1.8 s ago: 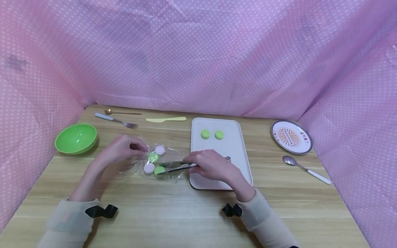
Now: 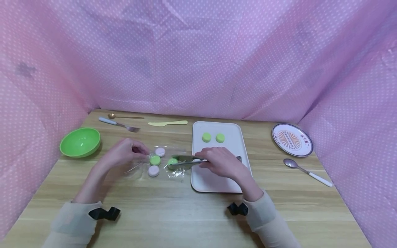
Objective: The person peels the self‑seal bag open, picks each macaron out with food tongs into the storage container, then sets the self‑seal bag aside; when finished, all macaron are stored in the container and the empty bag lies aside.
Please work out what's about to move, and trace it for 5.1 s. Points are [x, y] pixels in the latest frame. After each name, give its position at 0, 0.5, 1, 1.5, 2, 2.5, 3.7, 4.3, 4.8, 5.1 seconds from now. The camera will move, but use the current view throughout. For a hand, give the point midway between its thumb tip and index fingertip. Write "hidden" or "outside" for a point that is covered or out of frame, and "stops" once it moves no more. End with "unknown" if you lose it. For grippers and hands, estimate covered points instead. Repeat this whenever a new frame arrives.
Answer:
metal food tongs: [195, 161] [245, 144] [256, 143] [256, 143] [255, 143] [255, 143] [255, 144] [251, 144] [205, 156] [196, 155]
green macaron: [172, 164] [220, 139] [234, 139] stops
right hand: [198, 165] [243, 147] [256, 145] [256, 145] [256, 146] [255, 146] [256, 146] [249, 147] [204, 160] [196, 161]

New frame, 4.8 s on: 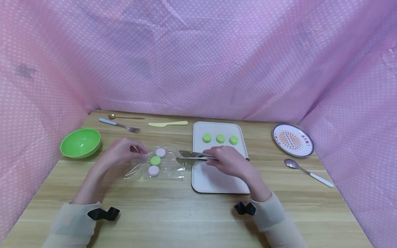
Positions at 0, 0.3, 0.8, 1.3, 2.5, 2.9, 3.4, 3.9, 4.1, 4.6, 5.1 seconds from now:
metal food tongs: [205, 156] [196, 156] [203, 153] [188, 154] [183, 149] [186, 151] [184, 151] [186, 153] stops
right hand: [204, 160] [196, 161] [201, 157] [189, 159] [184, 155] [188, 158] [187, 157] [190, 159] stops

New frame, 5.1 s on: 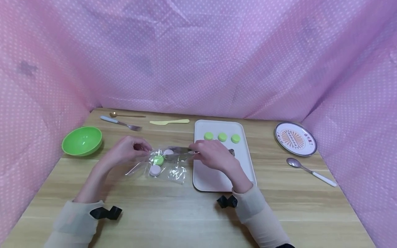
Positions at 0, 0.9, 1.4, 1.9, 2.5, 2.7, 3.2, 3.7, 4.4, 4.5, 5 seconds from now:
metal food tongs: [190, 151] [233, 157] [233, 158] [234, 157] [233, 158] [233, 157] [235, 154] [208, 155] [188, 157] [185, 156] [183, 156]
pale pink macaron: [168, 154] [208, 157] [208, 159] [208, 158] [208, 158] [208, 158] [208, 158] [208, 158] hidden hidden hidden
right hand: [193, 158] [233, 161] [233, 162] [233, 162] [233, 162] [233, 162] [231, 159] [207, 159] [188, 161] [186, 162] [183, 162]

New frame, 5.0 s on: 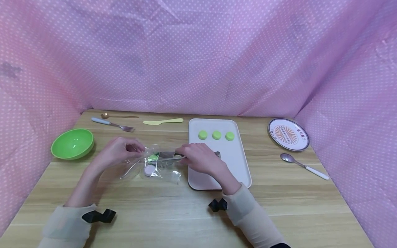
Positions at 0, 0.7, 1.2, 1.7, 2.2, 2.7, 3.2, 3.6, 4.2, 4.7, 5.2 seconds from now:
metal food tongs: [177, 156] [178, 155] [181, 156] [181, 156] [181, 156] [182, 156] [182, 156] [182, 156] [220, 147] [244, 153] [243, 155]
green macaron: [153, 158] [153, 158] [156, 159] [157, 159] [158, 160] [159, 160] [160, 160] [160, 161] [194, 146] [218, 151] [218, 155]
right hand: [177, 161] [177, 161] [180, 162] [180, 161] [180, 161] [181, 162] [181, 163] [182, 162] [218, 151] [244, 155] [243, 159]

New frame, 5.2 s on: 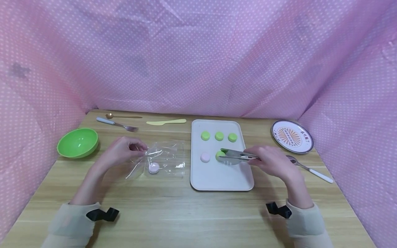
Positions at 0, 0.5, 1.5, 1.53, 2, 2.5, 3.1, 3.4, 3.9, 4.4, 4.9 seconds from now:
metal food tongs: [246, 156] [245, 156] [245, 156] [245, 156] [245, 156] [246, 156] [224, 151] [205, 151] [188, 157] [179, 162] [178, 162]
right hand: [246, 160] [245, 160] [245, 160] [245, 160] [245, 160] [245, 161] [222, 156] [202, 155] [188, 162] [181, 168] [179, 168]

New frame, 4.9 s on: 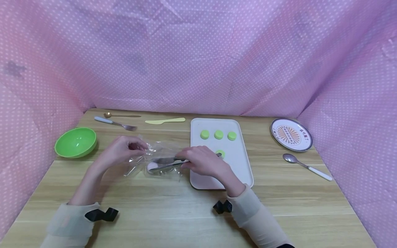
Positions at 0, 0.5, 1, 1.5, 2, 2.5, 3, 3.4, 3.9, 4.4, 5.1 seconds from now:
metal food tongs: [177, 161] [181, 159] [181, 160] [184, 158] [186, 157] [186, 157] [186, 157] [187, 156] [230, 145] [263, 151] [261, 157]
pale pink macaron: [153, 167] [156, 165] [156, 165] [160, 162] [162, 161] [162, 161] [162, 161] [163, 160] [204, 144] [235, 145] [235, 155]
right hand: [178, 167] [181, 165] [181, 166] [184, 163] [187, 163] [187, 163] [187, 163] [189, 161] [228, 150] [263, 154] [263, 161]

